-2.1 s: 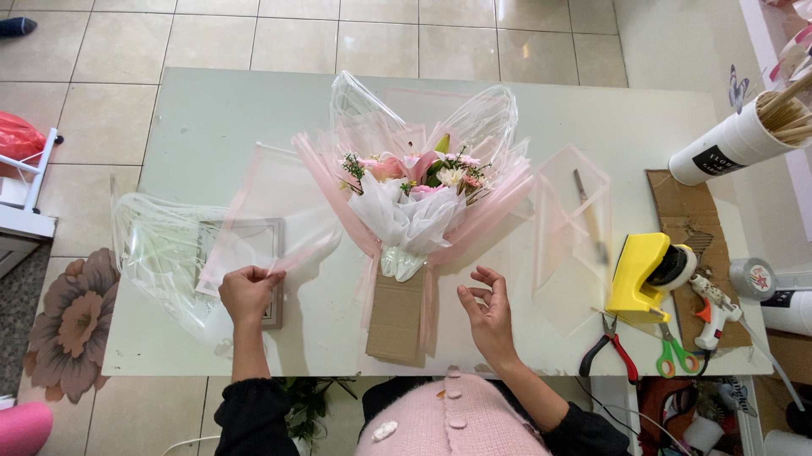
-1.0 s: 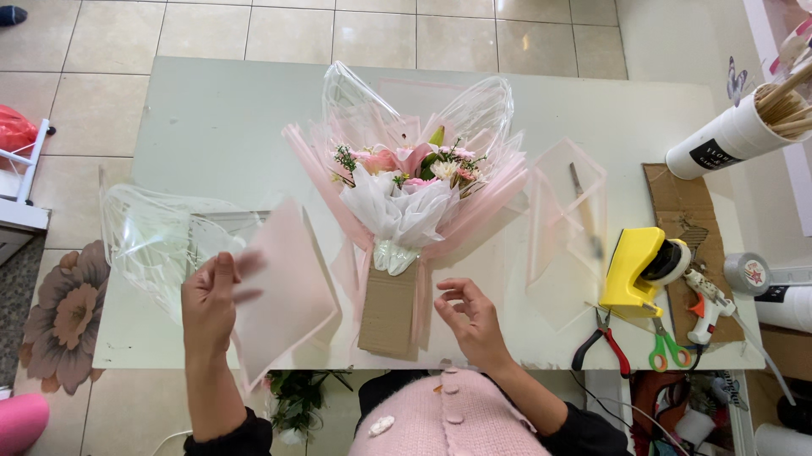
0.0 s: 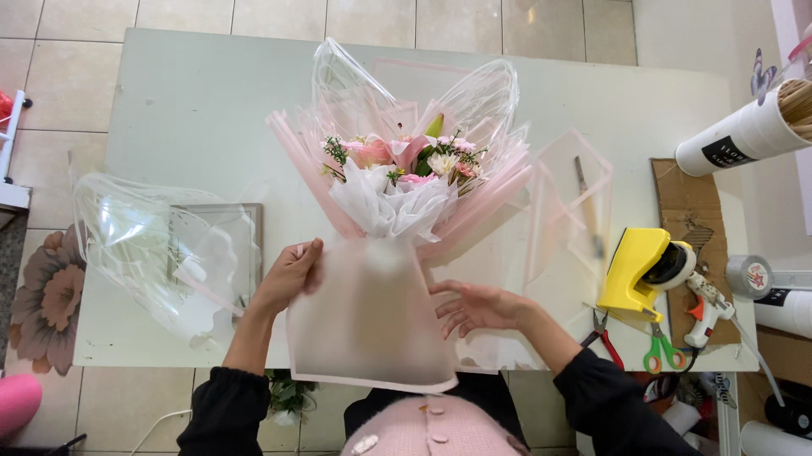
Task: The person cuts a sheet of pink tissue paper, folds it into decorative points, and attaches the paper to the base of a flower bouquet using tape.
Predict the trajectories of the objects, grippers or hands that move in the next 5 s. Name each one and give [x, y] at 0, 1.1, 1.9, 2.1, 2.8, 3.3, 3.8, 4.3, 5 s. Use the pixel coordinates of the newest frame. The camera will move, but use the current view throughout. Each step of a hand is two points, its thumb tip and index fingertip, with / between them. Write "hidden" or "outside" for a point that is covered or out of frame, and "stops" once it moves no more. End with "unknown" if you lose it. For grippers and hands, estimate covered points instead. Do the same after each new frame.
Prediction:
pink and white flower bouquet: [396, 190] [396, 190] [408, 187] [413, 185] [463, 172] [440, 179] [441, 174] [446, 144] [438, 116]
translucent pink wrapping sheet: [370, 317] [398, 322] [400, 327] [399, 323] [430, 324] [432, 329] [438, 327] [448, 304] [450, 274]
left hand: [318, 239]/[317, 269] [380, 284]/[361, 268] [387, 269]/[369, 257] [344, 271]/[337, 256] [396, 251]/[395, 262] [399, 262]/[396, 268] [392, 250]/[411, 270] [428, 268]/[419, 240] [438, 234]/[427, 190]
right hand: [462, 285]/[430, 294] [445, 278]/[472, 267] [395, 274]/[410, 266] [413, 277]/[419, 267] [447, 273]/[447, 264] [443, 261]/[440, 262] [444, 267]/[442, 260] [470, 254]/[468, 235] [477, 206]/[463, 198]

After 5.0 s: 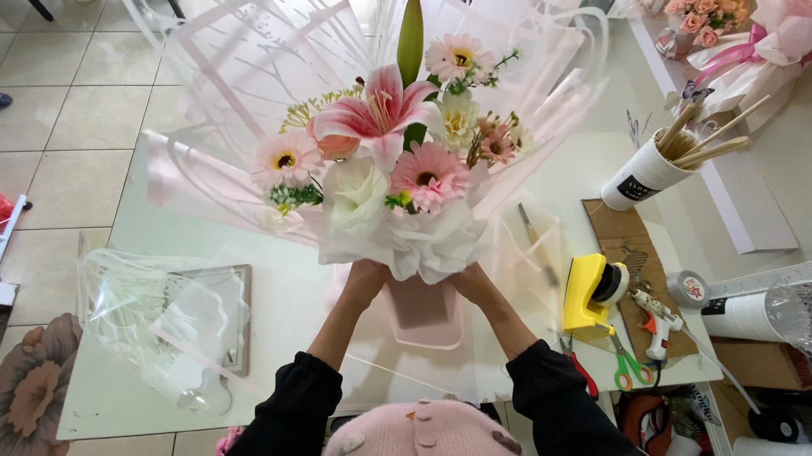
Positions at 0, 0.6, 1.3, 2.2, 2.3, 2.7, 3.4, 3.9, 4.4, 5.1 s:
pink and white flower bouquet: [396, 180] [371, 189] [392, 190] [400, 185] [401, 184] [418, 174] [406, 168] [374, 174] [400, 191] [416, 197]
translucent pink wrapping sheet: [421, 310] [414, 327] [417, 325] [415, 329] [416, 329] [417, 325] [415, 326] [409, 344] [426, 355] [438, 359]
left hand: [406, 274]/[394, 239] [397, 282]/[384, 240] [407, 279]/[395, 237] [413, 284]/[396, 275] [409, 286]/[389, 284] [395, 276]/[388, 262] [402, 287]/[388, 267] [385, 295]/[381, 273] [404, 294]/[407, 272] [410, 290]/[429, 270]
right hand: [437, 249]/[426, 244] [437, 257]/[430, 254] [451, 251]/[460, 251] [422, 280]/[426, 257] [419, 281]/[422, 256] [425, 283]/[430, 247] [415, 283]/[419, 241] [404, 300]/[411, 266] [416, 306]/[426, 276] [598, 311]/[598, 317]

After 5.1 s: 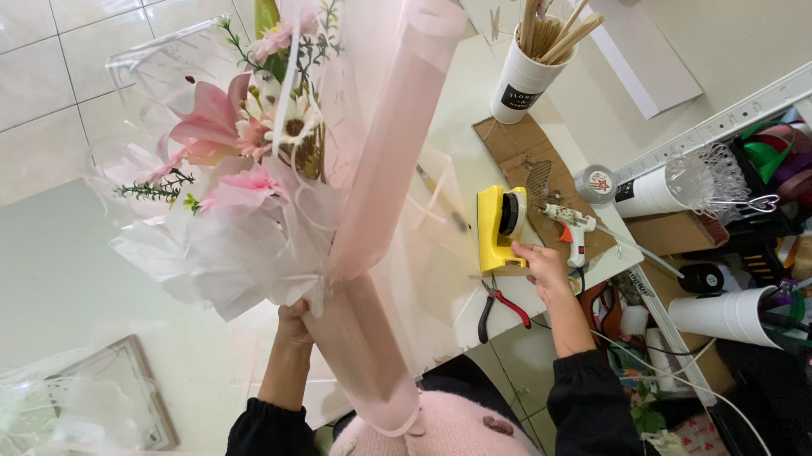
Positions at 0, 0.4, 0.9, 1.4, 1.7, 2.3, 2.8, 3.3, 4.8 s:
pink and white flower bouquet: [279, 196] [317, 176] [265, 154] [147, 211] [119, 235] [99, 272] [86, 270] [91, 270] [323, 231]
translucent pink wrapping sheet: [362, 355] [376, 336] [388, 364] [369, 397] [368, 403] [381, 425] [389, 425] [387, 416] [384, 371]
left hand: [310, 298]/[326, 268] [329, 282]/[346, 262] [346, 280]/[359, 285] [315, 273]/[327, 299] [307, 289]/[322, 300] [330, 263]/[341, 249] [317, 316]/[333, 269] [315, 354]/[329, 277] [360, 313]/[356, 303]
right hand: [510, 241]/[514, 246] [525, 215]/[529, 221] [522, 293]/[517, 295] [386, 337]/[377, 332] [323, 344]/[345, 329] [328, 365]/[334, 361] [323, 358]/[303, 333] [296, 373]/[331, 246] [360, 303]/[369, 293]

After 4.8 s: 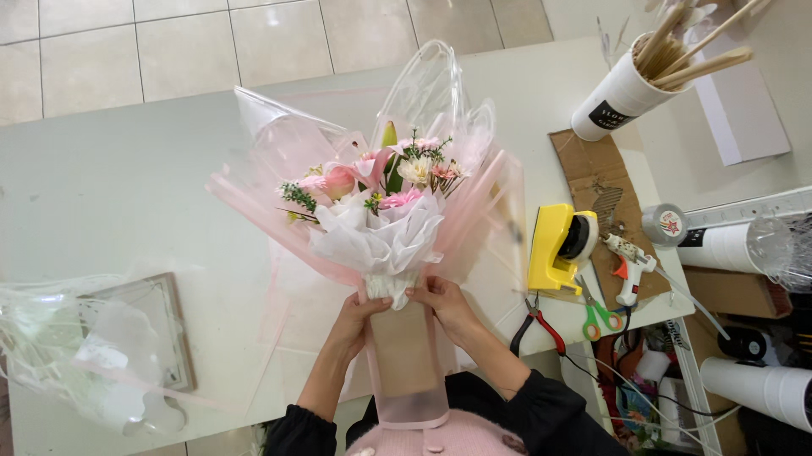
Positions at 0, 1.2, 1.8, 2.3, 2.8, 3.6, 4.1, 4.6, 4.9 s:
translucent pink wrapping sheet: [406, 361] [392, 347] [391, 341] [391, 341] [391, 341] [391, 341] [391, 341] [395, 346] [397, 344]
left hand: [397, 300]/[393, 288] [377, 287]/[342, 286] [560, 303]/[573, 302] [571, 296]/[573, 299] [564, 294]/[571, 295] [341, 298]/[318, 288] [329, 290]/[298, 286] [343, 290]/[310, 285] [347, 290]/[315, 283]
right hand: [399, 290]/[406, 281] [569, 274]/[571, 278] [587, 297]/[585, 297] [527, 451]/outside outside [482, 314]/[470, 297] [443, 277]/[445, 276] [420, 279]/[426, 277] [418, 274]/[435, 267]

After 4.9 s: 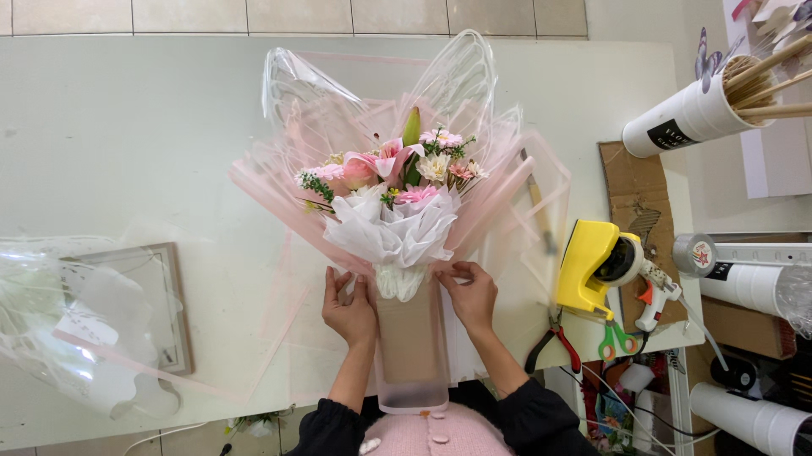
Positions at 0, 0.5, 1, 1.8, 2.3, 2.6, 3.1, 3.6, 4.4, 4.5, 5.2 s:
pink and white flower bouquet: [395, 203] [395, 202] [402, 196] [501, 201] [508, 213] [469, 187] [346, 179] [261, 208] [259, 220] stops
translucent pink wrapping sheet: [411, 345] [415, 343] [418, 358] [441, 368] [423, 396] [412, 385] [365, 369] [313, 368] [299, 366] stops
pink wrapping sheet folded to a point: [530, 228] [530, 228] [530, 228] [530, 228] [530, 228] [530, 228] [530, 228] [523, 235] [452, 264] [417, 248] [432, 253]
left hand: [361, 280]/[328, 269] [366, 280]/[332, 270] [363, 285]/[326, 274] [381, 303]/[355, 273] [403, 305]/[389, 276] [383, 287]/[375, 265] [348, 288]/[340, 265] [290, 294]/[278, 271] [420, 326]/[410, 277] [429, 308]/[423, 265] [378, 283]/[360, 259]
right hand: [439, 273]/[455, 266] [416, 286]/[440, 272] [423, 297]/[427, 276] [495, 312]/[481, 297] [500, 318]/[494, 309] [475, 301]/[469, 266] [381, 287]/[396, 251] [474, 278]/[486, 269] [469, 308]/[463, 271] [421, 339]/[425, 287] [460, 279]/[466, 256]

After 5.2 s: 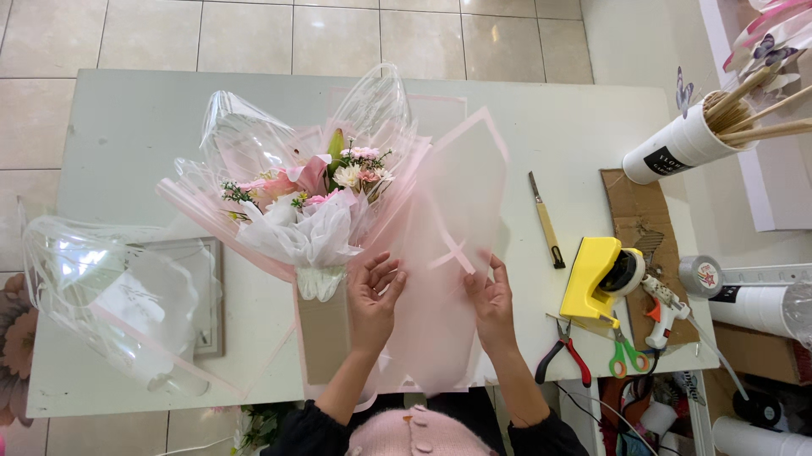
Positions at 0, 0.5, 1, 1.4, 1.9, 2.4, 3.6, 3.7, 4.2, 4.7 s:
pink wrapping sheet folded to a point: [450, 247] [428, 262] [406, 265] [400, 265] [389, 267] [385, 275] [400, 267] [409, 272] [455, 259] [454, 275]
left hand: [401, 274]/[386, 252] [388, 292]/[378, 273] [384, 304]/[365, 278] [374, 305]/[358, 282] [375, 313]/[373, 286] [363, 311]/[363, 286] [395, 320]/[373, 293] [404, 322]/[383, 299] [417, 309]/[367, 262] [440, 302]/[431, 288]
right hand: [475, 276]/[481, 257] [452, 286]/[463, 263] [426, 290]/[437, 263] [425, 293]/[437, 262] [410, 306]/[410, 275] [417, 298]/[413, 278] [398, 318]/[443, 273] [411, 314]/[455, 274] [480, 309]/[472, 291] [459, 308]/[457, 291]

